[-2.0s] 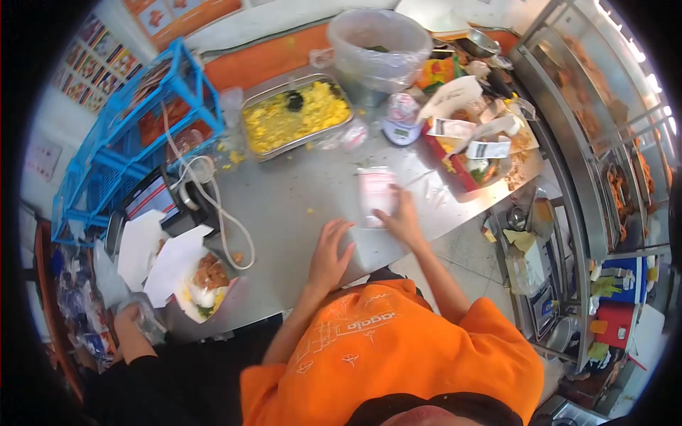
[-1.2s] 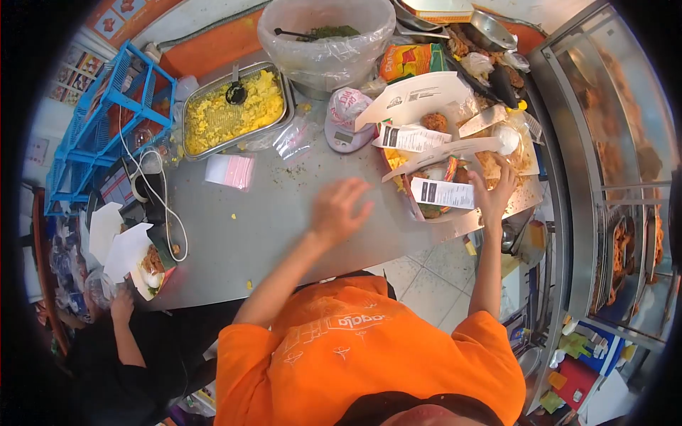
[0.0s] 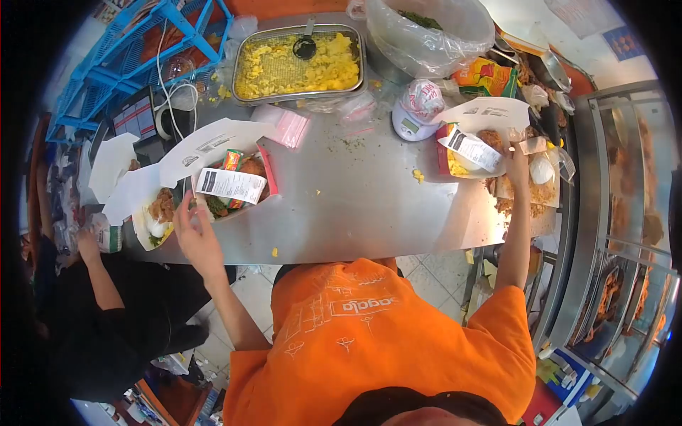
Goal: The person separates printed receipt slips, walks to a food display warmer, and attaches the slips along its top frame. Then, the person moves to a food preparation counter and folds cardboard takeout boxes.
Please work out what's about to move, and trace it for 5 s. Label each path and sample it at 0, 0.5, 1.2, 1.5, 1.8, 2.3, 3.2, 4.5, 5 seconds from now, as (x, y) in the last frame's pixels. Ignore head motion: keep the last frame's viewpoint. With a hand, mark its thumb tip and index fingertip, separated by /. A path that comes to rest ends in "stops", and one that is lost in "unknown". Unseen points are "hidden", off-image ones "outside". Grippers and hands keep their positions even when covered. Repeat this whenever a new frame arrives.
red takeout box with chicken, rice and egg: (474, 150) (461, 180) (433, 216) (421, 222) (363, 217) (336, 222) (246, 238) (213, 191) (213, 191)
order slip with black header: (471, 149) (456, 176) (428, 216) (416, 221) (360, 216) (323, 234) (246, 250) (213, 202) (213, 202)
plastic-wrapped white rice ball: (541, 169) (541, 169) (541, 169) (541, 169) (541, 169) (541, 169) (541, 169) (535, 165) (507, 182)
left hand: (201, 204)/(195, 196) (381, 210)/(384, 199) (412, 215)/(408, 206) (340, 222)/(326, 211) (237, 231)/(226, 228) (281, 230)/(285, 226) (265, 276)/(230, 254) (340, 249)/(303, 249) (205, 155)/(198, 139)
right hand: (505, 150)/(507, 145) (501, 194)/(497, 193) (472, 230)/(470, 231) (465, 232)/(461, 230) (418, 222)/(412, 223) (391, 208)/(392, 209) (304, 218)/(307, 209) (540, 166)/(549, 176) (519, 185)/(512, 179)

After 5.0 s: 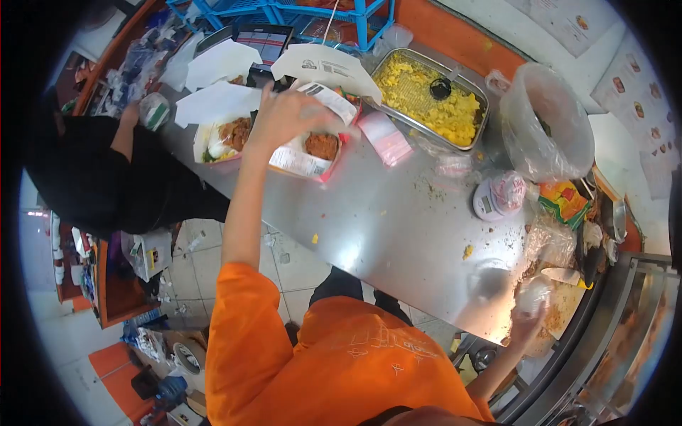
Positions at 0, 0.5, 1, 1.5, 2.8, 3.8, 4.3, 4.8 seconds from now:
red takeout box with chicken, rice and egg: (308, 152) (290, 135) hidden hidden (296, 142) stops
plastic-wrapped white rice ball: (533, 295) (327, 96) hidden hidden hidden (332, 102) stops
printed receipt slip with QR code: hidden hidden hidden hidden (573, 412) (502, 299) (431, 222) (434, 228)
curled printed receipt slip: hidden hidden hidden hidden (556, 425) (501, 306) (450, 234) (454, 247)
left hand: (318, 119)/(320, 103) (304, 141)/(307, 130) (367, 127)/(368, 101) (534, 309)/(538, 302) outside/(583, 420) (520, 289)/(529, 280) (435, 240)/(443, 215) (418, 262)/(420, 239)
right hand: (542, 301)/(538, 294) (324, 103)/(358, 84) (483, 213)/(480, 209) unknown

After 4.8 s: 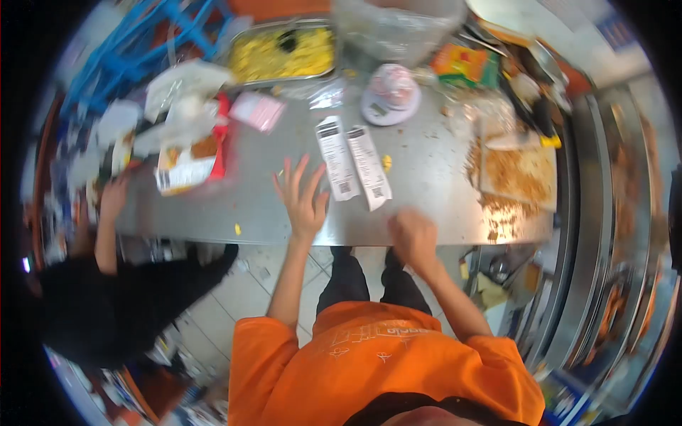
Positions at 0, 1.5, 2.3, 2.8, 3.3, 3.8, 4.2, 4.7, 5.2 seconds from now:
purple cardboard takeout box: hidden hidden hidden hidden (332, 300) (360, 341) (420, 376) (430, 367) (413, 369)
left hand: (331, 198)/(319, 174) (358, 304)/(345, 302) (349, 302)/(337, 300) (339, 299)/(329, 299) (320, 325)/(316, 312) (366, 363)/(360, 354) (407, 390)/(405, 372) (409, 380)/(404, 362) (396, 375)/(397, 368)
right hand: (386, 227)/(395, 227) (326, 196)/(320, 185) (341, 199)/(340, 189) (331, 241)/(328, 232) (382, 290)/(394, 258) (401, 337)/(396, 319) (449, 369)/(427, 356) (426, 387)/(420, 375) (421, 368)/(414, 359)

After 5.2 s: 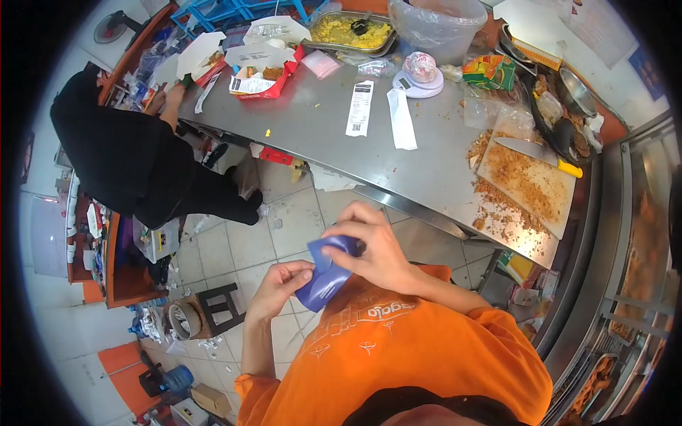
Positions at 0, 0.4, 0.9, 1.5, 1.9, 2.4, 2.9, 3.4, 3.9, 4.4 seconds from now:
curled printed receipt slip: (401, 118) (398, 118) (382, 106) (395, 98) stops
purple cardboard takeout box: (328, 273) (261, 208) (225, 135) (232, 79) (188, 116) (208, 173) (222, 129) (216, 143) (248, 163) (287, 85)
left hand: (310, 276)/(317, 276) (220, 202)/(226, 193) (185, 131)/(194, 124) (205, 83)/(201, 76) (218, 121)/(202, 116) (173, 171)/(179, 166) (185, 166)/(194, 146) (195, 158)/(212, 135) (216, 160)/(214, 149) (248, 95)/(228, 91)
right hand: (330, 262)/(330, 248) (406, 110)/(413, 107) (373, 105)/(385, 96) (226, 113)/(228, 97) (207, 98)/(212, 87) (260, 148)/(229, 141) (214, 149)/(206, 133) (226, 144)/(224, 137) (230, 109)/(234, 100) (307, 104)/(299, 72)

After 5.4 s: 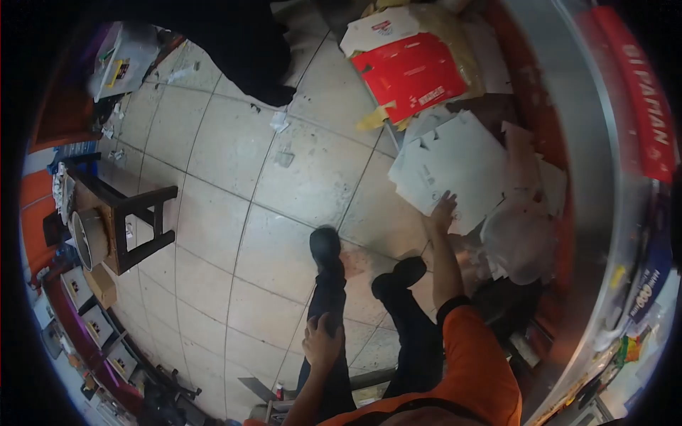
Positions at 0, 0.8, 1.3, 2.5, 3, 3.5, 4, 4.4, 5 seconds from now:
purple cardboard takeout box: (450, 170) (361, 302) outside outside outside outside hidden outside hidden
left hand: (339, 331)/(326, 316) (270, 305)/(298, 277) unknown
right hand: (427, 214)/(450, 192) (440, 339)/(457, 310) outside unknown

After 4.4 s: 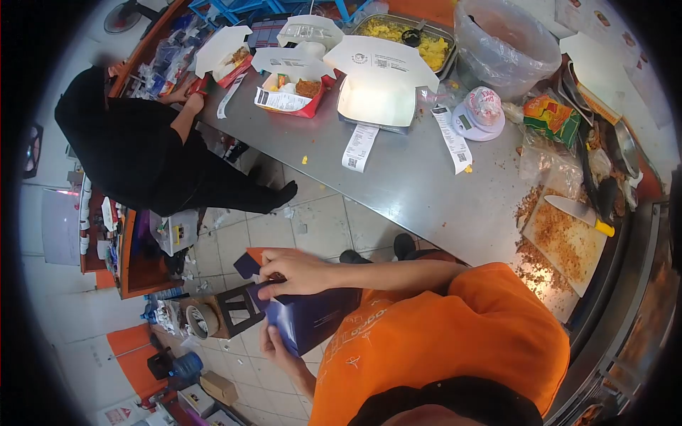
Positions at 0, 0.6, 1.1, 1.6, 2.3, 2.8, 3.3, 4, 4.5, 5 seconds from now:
purple cardboard takeout box: (304, 311) (294, 284) (307, 276) (338, 300) (327, 299) (281, 258) (263, 209) (432, 254) (422, 253) (357, 290)
left hand: (272, 327)/(264, 314) (300, 318)/(276, 306) (288, 341)/(278, 329) (332, 332)/(329, 324) (314, 312)/(316, 306) (264, 289)/(264, 280) (256, 226)/(247, 210) (408, 233)/(429, 242) (399, 265)/(415, 275) (347, 303)/(376, 283)
right hand: (263, 293)/(263, 285) (295, 296)/(294, 258) (350, 240)/(353, 255) (309, 288)/(300, 292) (317, 298)/(313, 291) (304, 317)/(296, 296) (294, 260)/(295, 249) (396, 283)/(415, 280) (409, 291)/(411, 290) (375, 310)/(398, 272)

